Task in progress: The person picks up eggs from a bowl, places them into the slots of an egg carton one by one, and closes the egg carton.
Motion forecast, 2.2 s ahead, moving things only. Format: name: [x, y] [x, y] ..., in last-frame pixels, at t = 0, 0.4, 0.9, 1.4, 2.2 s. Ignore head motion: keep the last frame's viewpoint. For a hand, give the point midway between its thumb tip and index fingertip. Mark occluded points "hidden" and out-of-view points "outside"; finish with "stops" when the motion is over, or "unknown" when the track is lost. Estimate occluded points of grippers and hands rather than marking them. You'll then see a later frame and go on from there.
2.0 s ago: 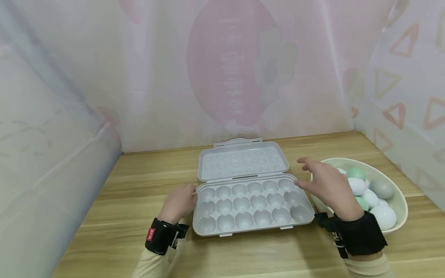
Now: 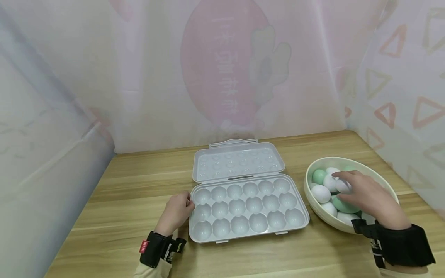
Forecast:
white egg: [344, 185] [344, 185] [338, 181] [321, 177] [297, 178]
right hand: [328, 187] [332, 185] [326, 179] [310, 173] [289, 176]

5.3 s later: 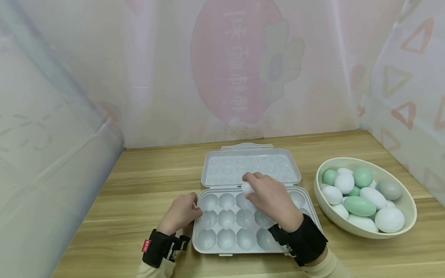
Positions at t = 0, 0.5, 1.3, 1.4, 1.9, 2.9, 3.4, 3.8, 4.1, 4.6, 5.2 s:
white egg: [248, 188] [241, 189] [218, 194] [217, 194] [213, 196] [209, 203] stops
right hand: [240, 189] [232, 190] [210, 194] [209, 194] [206, 194] [203, 200] [202, 201] [206, 197] [214, 193] [229, 186] [246, 181]

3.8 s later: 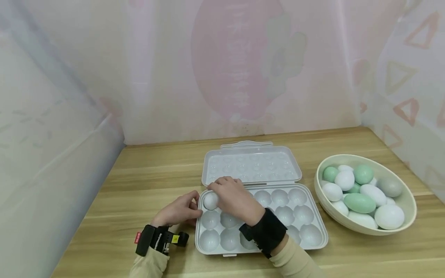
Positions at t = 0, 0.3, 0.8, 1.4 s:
right hand: [208, 195] [216, 190] [230, 184] [247, 179]

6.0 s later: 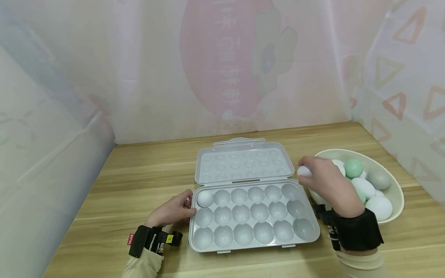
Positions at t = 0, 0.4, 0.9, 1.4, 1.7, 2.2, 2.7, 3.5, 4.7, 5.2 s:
white egg: [305, 172] [287, 174] [271, 181] [262, 185] [255, 188] [243, 192] [229, 194] [221, 198] stops
right hand: [293, 171] [277, 174] [261, 181] [253, 185] [247, 188] [235, 192] [222, 194] [212, 198] [212, 198] [218, 193]

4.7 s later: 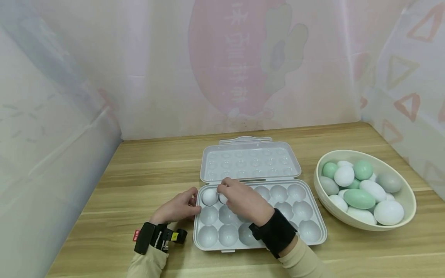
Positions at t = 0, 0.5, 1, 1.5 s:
right hand: [217, 196] [223, 192] [233, 188] [247, 187]

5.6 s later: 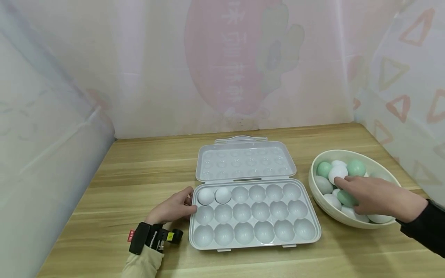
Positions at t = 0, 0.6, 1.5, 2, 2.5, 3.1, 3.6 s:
mint green egg: [349, 198] [343, 194] [330, 189] [317, 188] [304, 190] [277, 195] [255, 198]
right hand: [341, 198] [335, 195] [324, 190] [310, 189] [297, 191] [272, 195] [253, 198]

